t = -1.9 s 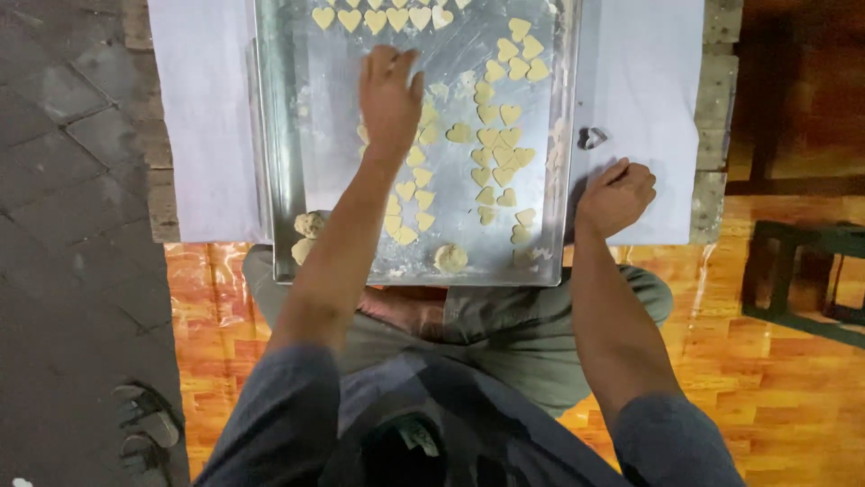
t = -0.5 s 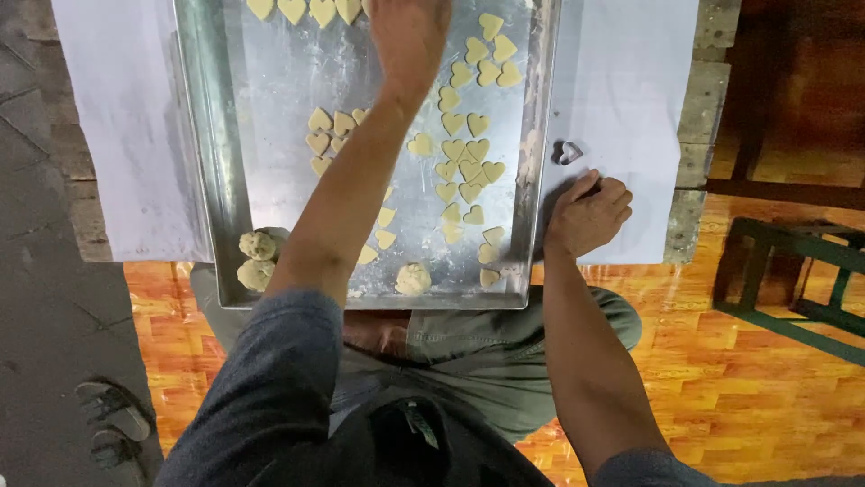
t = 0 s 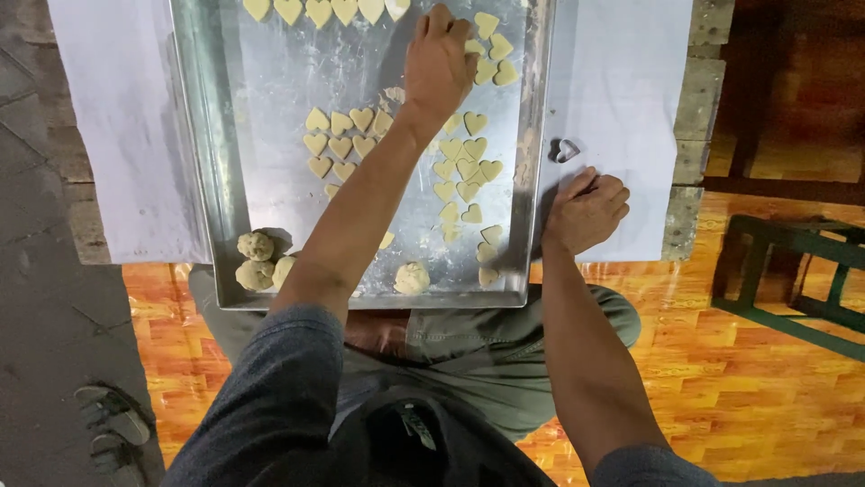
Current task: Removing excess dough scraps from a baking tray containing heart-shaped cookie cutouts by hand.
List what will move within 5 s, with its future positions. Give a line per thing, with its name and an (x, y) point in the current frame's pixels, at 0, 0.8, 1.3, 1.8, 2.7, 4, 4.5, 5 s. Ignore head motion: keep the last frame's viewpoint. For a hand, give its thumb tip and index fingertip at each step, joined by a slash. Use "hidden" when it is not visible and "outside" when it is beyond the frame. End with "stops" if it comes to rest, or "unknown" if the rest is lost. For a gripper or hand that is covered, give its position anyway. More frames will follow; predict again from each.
left hand: (468, 56)/(470, 30) (500, 184)/(499, 135) (529, 184)/(524, 185) (500, 103)/(502, 94) (515, 132)/(521, 83) unknown

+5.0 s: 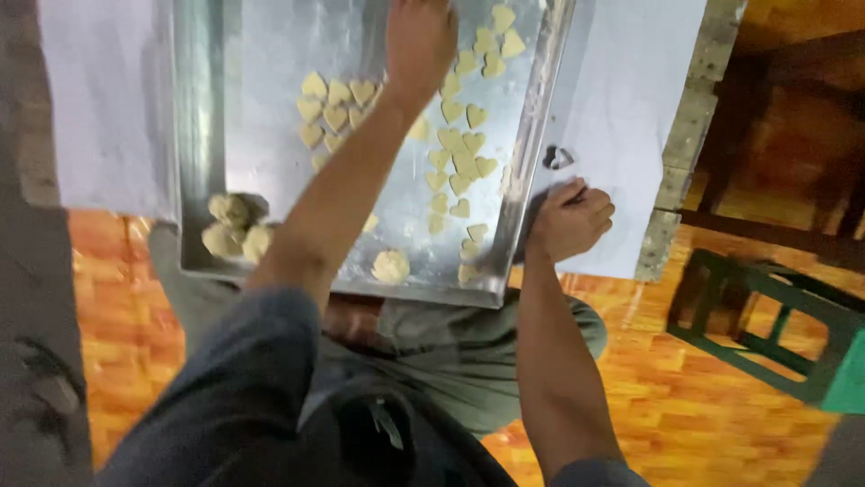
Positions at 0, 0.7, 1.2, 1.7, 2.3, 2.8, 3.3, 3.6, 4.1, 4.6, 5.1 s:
heart-shaped dough cutout: (466, 62) (466, 62) hidden hidden hidden (453, 27) (450, 10) stops
heart-shaped dough cutout: (485, 41) (485, 41) (485, 41) (485, 41) (485, 41) (485, 41) (485, 41) (485, 41) (485, 41) (492, 53) (477, 22)
left hand: (440, 28)/outside (470, 82)/(469, 54) (485, 84)/(482, 56) (458, 80)/(462, 70) (461, 59)/(463, 53) (436, 38)/(443, 20) (448, 26)/(451, 18) (472, 64)/(479, 34) (472, 66)/(486, 47) (474, 53)/(478, 47) (453, 12)/outside
right hand: (578, 182)/(580, 197) (584, 183)/(584, 199) (586, 210)/(581, 219) (576, 197)/(575, 213) (580, 194)/(582, 208) stops

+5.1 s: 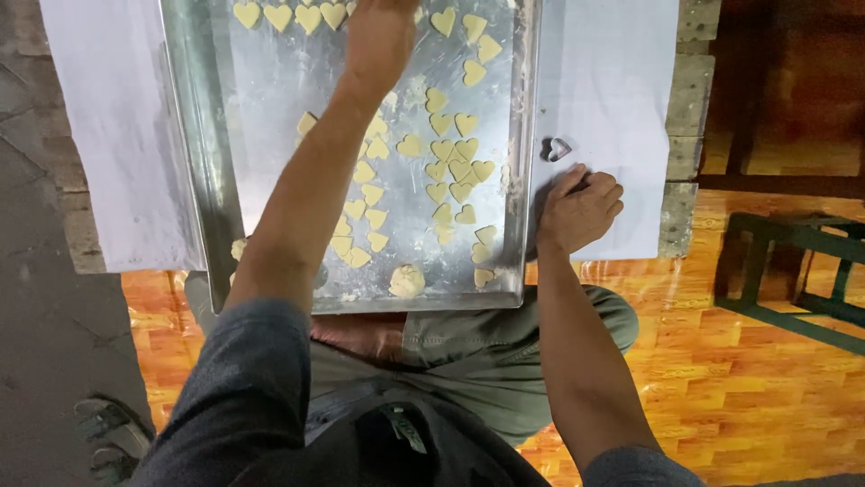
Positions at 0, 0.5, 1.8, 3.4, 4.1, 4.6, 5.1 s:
heart-shaped dough cutout: (474, 27) (474, 27) (476, 25) (468, 5) hidden hidden hidden
left hand: (417, 16)/outside (435, 26)/(435, 11) (475, 29)/(470, 25) unknown

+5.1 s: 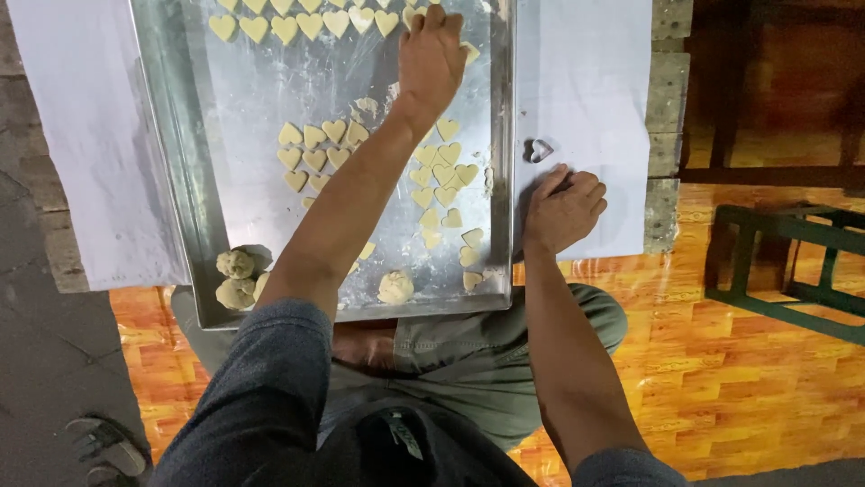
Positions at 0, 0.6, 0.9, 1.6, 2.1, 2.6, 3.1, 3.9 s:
heart-shaped dough cutout: (469, 53) (469, 53) (469, 53) (467, 34) (473, 2) hidden hidden hidden
left hand: (460, 48)/(455, 30) (459, 37)/(465, 28) (465, 34)/(465, 4) (462, 38)/(464, 26) (451, 8)/outside (463, 2)/outside (489, 9)/(461, 1) (461, 9)/outside

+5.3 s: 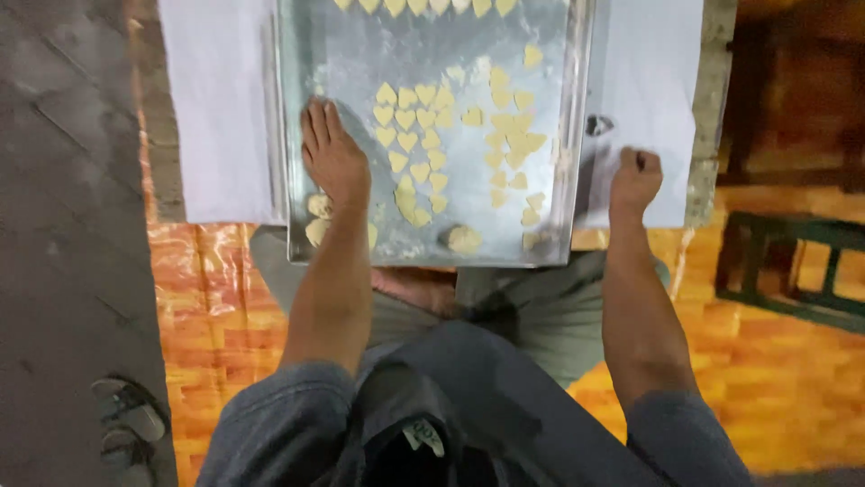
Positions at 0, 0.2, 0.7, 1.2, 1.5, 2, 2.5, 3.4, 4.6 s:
heart-shaped dough cutout: (535, 202) (535, 202) (535, 202) (538, 206) (546, 206) (541, 202) (544, 166) (521, 20) hidden
left hand: (339, 126)/(327, 102) (341, 140)/(330, 110) (338, 143)/(328, 113) (341, 143)/(329, 112) (340, 143)/(329, 110) (344, 137)/(330, 105) (347, 129)/(331, 104) (347, 133)/(330, 98) (344, 136)/(331, 103)
right hand: (630, 151)/(631, 154) (611, 166)/(614, 156) (540, 215)/(543, 191) (531, 204)/(537, 189) (548, 200)/(551, 196) (537, 206)/(547, 194) (549, 156)/(551, 155) (515, 28)/(523, 2) (540, 200)/(556, 180)

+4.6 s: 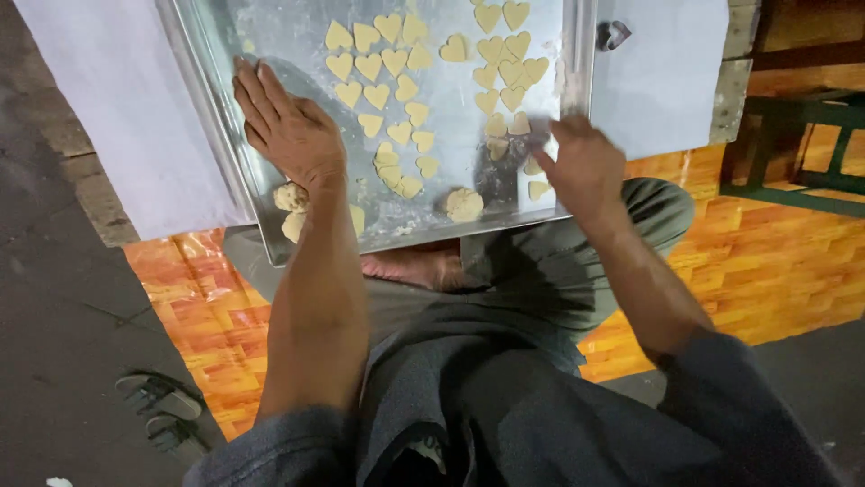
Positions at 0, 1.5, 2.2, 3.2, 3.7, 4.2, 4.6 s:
right hand: (537, 150)/(554, 123) outside (535, 200)/(539, 167) unknown

